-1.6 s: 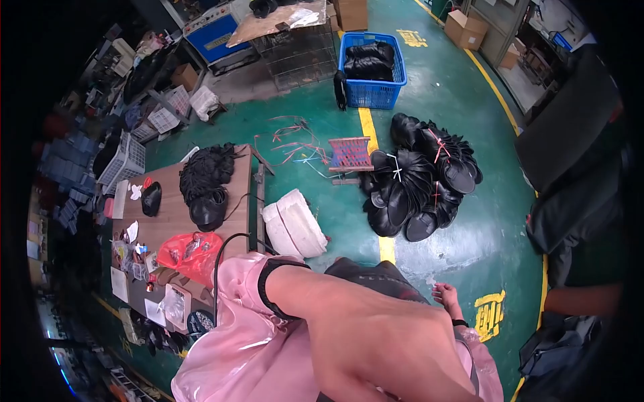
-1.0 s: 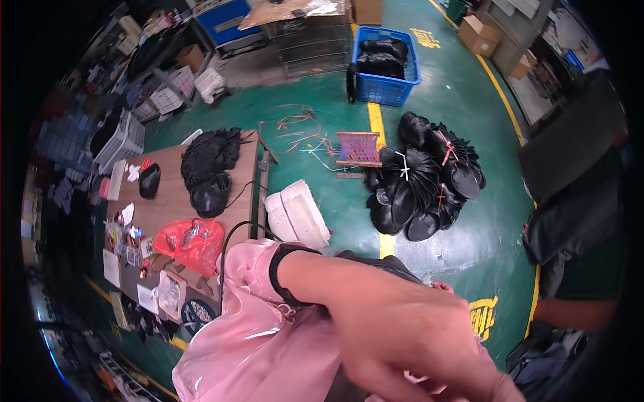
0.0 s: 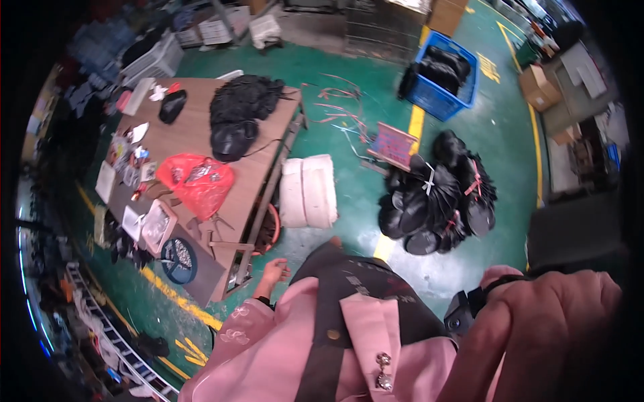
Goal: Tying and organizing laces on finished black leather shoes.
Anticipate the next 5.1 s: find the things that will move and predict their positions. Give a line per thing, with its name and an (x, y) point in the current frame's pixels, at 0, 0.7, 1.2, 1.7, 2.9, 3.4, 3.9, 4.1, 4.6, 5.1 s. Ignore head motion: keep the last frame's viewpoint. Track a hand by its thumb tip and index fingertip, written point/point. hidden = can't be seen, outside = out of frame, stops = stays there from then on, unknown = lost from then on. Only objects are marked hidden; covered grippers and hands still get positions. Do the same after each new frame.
left hand: (285, 262)/(288, 258) (301, 218)/(304, 215) (326, 147)/(329, 148) (321, 95)/(324, 97) (376, 74)/(369, 72) (401, 86)/(400, 89) (385, 68)/(385, 69) (405, 61)/(406, 61) (420, 74)/(414, 66) (429, 61)/(425, 58)

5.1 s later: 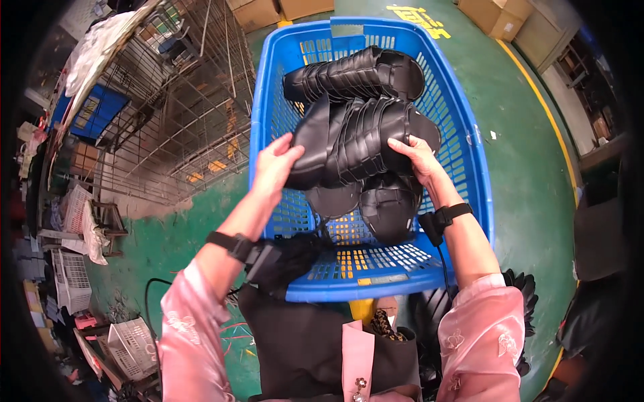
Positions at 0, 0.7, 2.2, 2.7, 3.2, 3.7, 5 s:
stack of black leather shoe uppers: (357, 141) outside outside outside (347, 397) outside outside
bundle of black shoelaces: (292, 257) (292, 257) (292, 257) (260, 235) (268, 219) (279, 212) (258, 386)
left hand: (304, 149)/(291, 136) outside outside (306, 246)/(303, 234) (307, 254)/(304, 220) (278, 215)/(292, 198) outside
right hand: (389, 145)/(387, 142) outside/(345, 379) outside outside/(337, 401) outside/(335, 397) outside/(333, 397) outside/(218, 383)

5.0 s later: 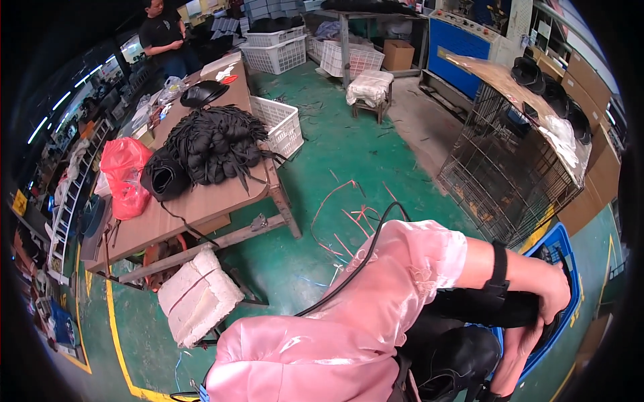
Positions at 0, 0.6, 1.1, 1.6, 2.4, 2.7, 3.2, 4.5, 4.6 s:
stack of black leather shoe uppers: (453, 360) (453, 360) (453, 360) (453, 360) (470, 349) (465, 369) (470, 359) (486, 345) (487, 346)
bundle of black shoelaces: (493, 309) (531, 341) (389, 396) (400, 368) stops
left hand: (542, 317)/(547, 310) (486, 361)/(499, 359) (360, 345)/(378, 346) (440, 332)/(458, 318) (449, 348)/(453, 336) (448, 364)/(455, 352) (429, 341)/(435, 337) (402, 354)/(402, 351) (402, 354)/(402, 351)
right hand: (543, 316)/(536, 289) (570, 336)/(568, 334) outside outside (490, 357)/(498, 350) (490, 359)/(495, 348) (494, 350)/(498, 346) (463, 356)/(481, 346) (466, 357)/(484, 347)

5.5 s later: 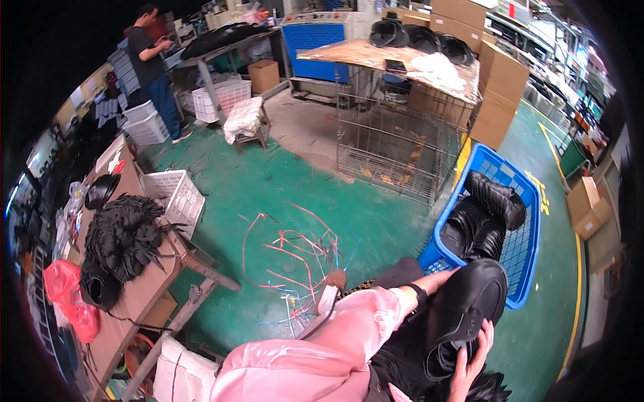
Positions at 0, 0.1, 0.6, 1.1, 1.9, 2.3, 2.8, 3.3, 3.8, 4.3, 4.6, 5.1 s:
stack of black leather shoe uppers: (465, 312) (463, 314) (451, 315) (430, 297) (440, 295) (440, 298) (442, 292) stops
single black shoelace: hidden hidden hidden hidden hidden hidden hidden (341, 326) (411, 347) (400, 364) (404, 355) (417, 320)
left hand: (461, 267)/(469, 277) (463, 271)/(469, 280) (457, 272)/(462, 264) (428, 250)/(430, 244) (370, 339)/(374, 333) (372, 351)/(377, 344) (378, 352)/(380, 351) (306, 258)/(306, 252) (396, 361)/(420, 342) (392, 365)/(403, 357) (398, 351)/(404, 347) (409, 317)/(411, 314)
right hand: (464, 349)/(480, 329) (462, 352)/(478, 334) (415, 376)/(428, 365) (403, 350)/(412, 334) (425, 328)/(433, 318) (428, 346)/(439, 330) (395, 373)/(397, 357) (398, 382)/(393, 378) (406, 357)/(423, 332) (403, 366)/(413, 344) (411, 355)/(419, 335) (423, 331)/(428, 323)

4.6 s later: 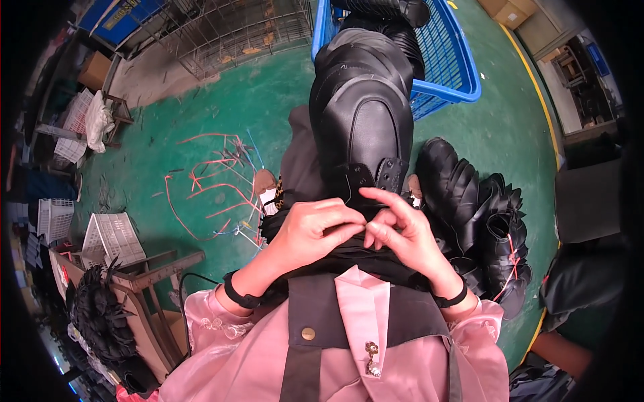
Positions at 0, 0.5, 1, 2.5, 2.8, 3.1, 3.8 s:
stack of black leather shoe uppers: (362, 116) (360, 117) (363, 113) (341, 97) (346, 104) (349, 112) (359, 115)
single black shoelace: (365, 226) (353, 172) (367, 159) (370, 167) (436, 155) (471, 150) (407, 177)
left hand: (355, 225)/(358, 217) (339, 175)/(338, 169) (351, 165)/(350, 153) (370, 169)/(368, 165) (382, 193)/(387, 165) (372, 212)/(368, 178) (356, 217)/(364, 183)
right hand: (373, 222)/(367, 190) (371, 180)/(370, 168) (373, 164)/(378, 161) (383, 173)/(384, 168) (446, 150)/(438, 144) (519, 145)/(513, 137) (412, 168)/(411, 161)

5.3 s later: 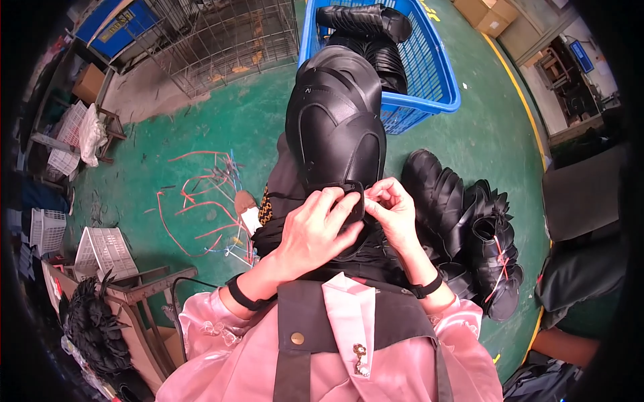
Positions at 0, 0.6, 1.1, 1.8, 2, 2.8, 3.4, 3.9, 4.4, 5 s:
single black shoelace: (363, 196) (350, 190) (326, 185) (354, 174) (373, 181) (392, 192) (326, 180) (323, 175) (366, 184) (370, 189)
left hand: (352, 223)/(354, 193) (338, 206)/(344, 190) (272, 166)/(277, 160) (307, 193)/(310, 184) (363, 194)/(364, 190) (323, 192)/(330, 172) (277, 180)/(281, 183) (181, 141)/(182, 125) (357, 187)/(360, 180) (359, 190)/(358, 189)
right hand: (364, 201)/(374, 192) (354, 197)/(363, 193) (366, 209)/(386, 172) (380, 190)/(384, 192) (384, 189)/(384, 189) (441, 193)/(437, 191) (366, 210)/(380, 182) (389, 194)/(395, 185) (358, 204)/(374, 186) (377, 196)/(376, 194)

